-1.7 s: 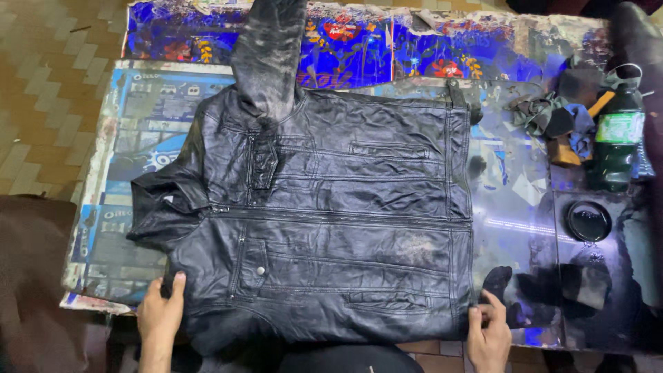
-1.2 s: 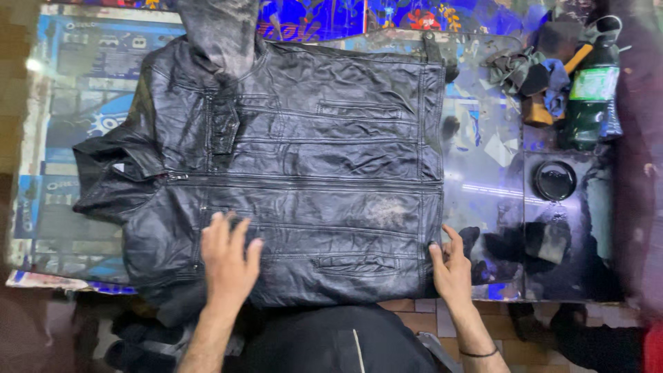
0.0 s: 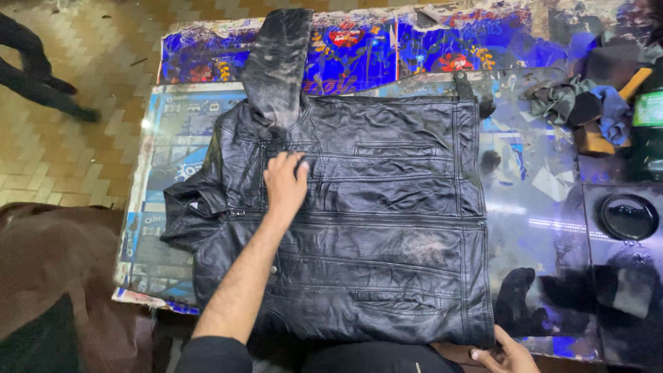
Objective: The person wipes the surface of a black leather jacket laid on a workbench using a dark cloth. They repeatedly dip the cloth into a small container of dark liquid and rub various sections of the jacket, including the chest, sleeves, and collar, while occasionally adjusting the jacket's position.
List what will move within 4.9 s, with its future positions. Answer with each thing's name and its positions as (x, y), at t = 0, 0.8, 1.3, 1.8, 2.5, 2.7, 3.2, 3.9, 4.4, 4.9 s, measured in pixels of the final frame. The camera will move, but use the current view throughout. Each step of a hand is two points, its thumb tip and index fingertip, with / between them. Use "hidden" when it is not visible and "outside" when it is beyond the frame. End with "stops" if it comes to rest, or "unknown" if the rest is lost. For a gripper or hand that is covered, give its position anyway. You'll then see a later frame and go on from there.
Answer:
black leather jacket: (337, 218) (315, 210) (296, 210) stops
dark wiping cloth: (625, 290) (604, 273) (414, 151) (374, 125) (383, 115) (399, 101) (436, 124) (415, 100) (332, 126) (314, 131)
left hand: (306, 166)/(302, 156) (296, 115)/(300, 104) (184, 152)/(183, 142) (171, 159)/(177, 148) (163, 163)/(172, 150) (163, 161)/(171, 149) (168, 172)/(172, 152) (167, 171)/(173, 153) (165, 166)/(171, 151) (161, 162)/(169, 148)
right hand: (469, 350)/(473, 321) (584, 273)/(615, 267) (418, 167)/(421, 149) (391, 125)/(376, 117) (399, 117)/(390, 107) (400, 116)/(392, 103) (423, 133)/(426, 121) (408, 117)/(401, 105) (341, 131)/(330, 122) (331, 127)/(318, 119)

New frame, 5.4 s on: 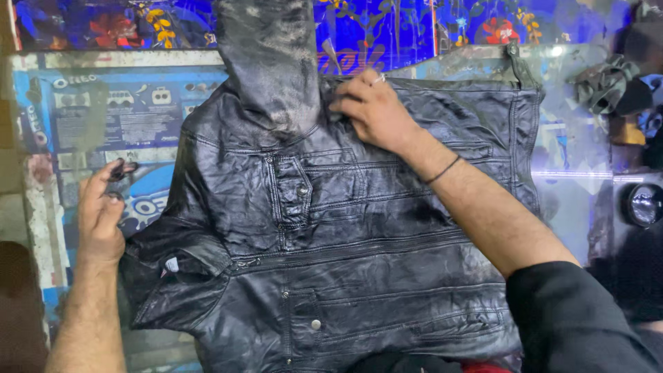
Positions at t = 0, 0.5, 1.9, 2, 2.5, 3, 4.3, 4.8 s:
black leather jacket: (342, 233) (342, 233) (342, 233) (342, 233) (342, 233) (342, 233) (363, 232) (366, 229)
dark wiping cloth: (340, 102) (348, 96) outside outside (656, 296) outside (403, 136) (385, 156)
right hand: (357, 118)/(337, 111) (356, 112)/(341, 103) outside outside outside/(657, 282) outside (398, 154)/(393, 137) (391, 172)/(385, 157)

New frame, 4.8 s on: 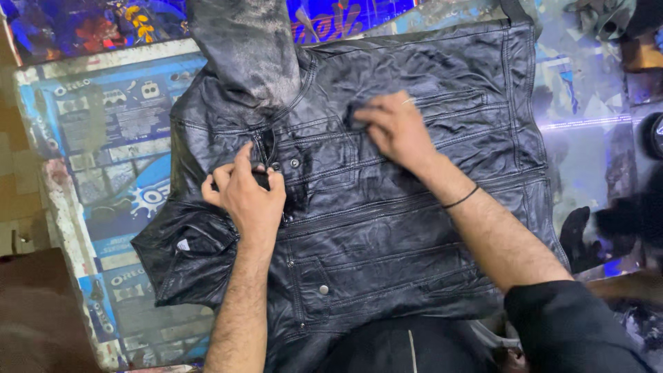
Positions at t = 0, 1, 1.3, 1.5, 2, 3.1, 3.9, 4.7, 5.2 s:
black leather jacket: (352, 192) (346, 205) (345, 206) (345, 209) (346, 210) (361, 201) stops
dark wiping cloth: (358, 114) (312, 90) (293, 130) (293, 112) (345, 130) (418, 70) (348, 72) (372, 89) (353, 80)
left hand: (273, 174)/(251, 146) (244, 183)/(215, 160) (242, 184)/(213, 161) (241, 184)/(211, 162) (245, 185)/(214, 164) (264, 169)/(243, 139) (302, 79)/(313, 39) (322, 89)/(317, 58) (322, 92)/(322, 62)
right hand: (368, 131)/(357, 116) (324, 103)/(313, 86) (304, 139)/(291, 124) (297, 131)/(287, 114) (361, 140)/(345, 129) (421, 88)/(409, 75) (357, 90)/(341, 86) (385, 95)/(384, 74) (360, 97)/(350, 81)

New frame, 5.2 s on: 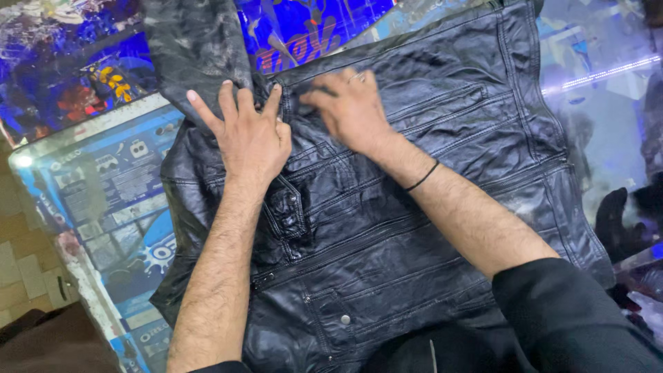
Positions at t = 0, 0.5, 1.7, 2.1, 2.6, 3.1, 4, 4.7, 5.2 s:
dark wiping cloth: (313, 99) (446, 43) (451, 100) (471, 87) (483, 124) (420, 169) outside outside outside
left hand: (281, 121)/(274, 89) (282, 121)/(274, 88) (297, 144)/(295, 110) (251, 303)/(228, 289) (236, 371)/(205, 368) outside/(213, 369) outside outside (254, 310)/(230, 309)
right hand: (325, 114)/(310, 101) (458, 52)/(443, 37) (445, 109)/(450, 87) (466, 88)/(457, 78) (490, 111)/(487, 98) (421, 150)/(407, 146) outside (605, 227)/(611, 210) (625, 233)/(613, 213)

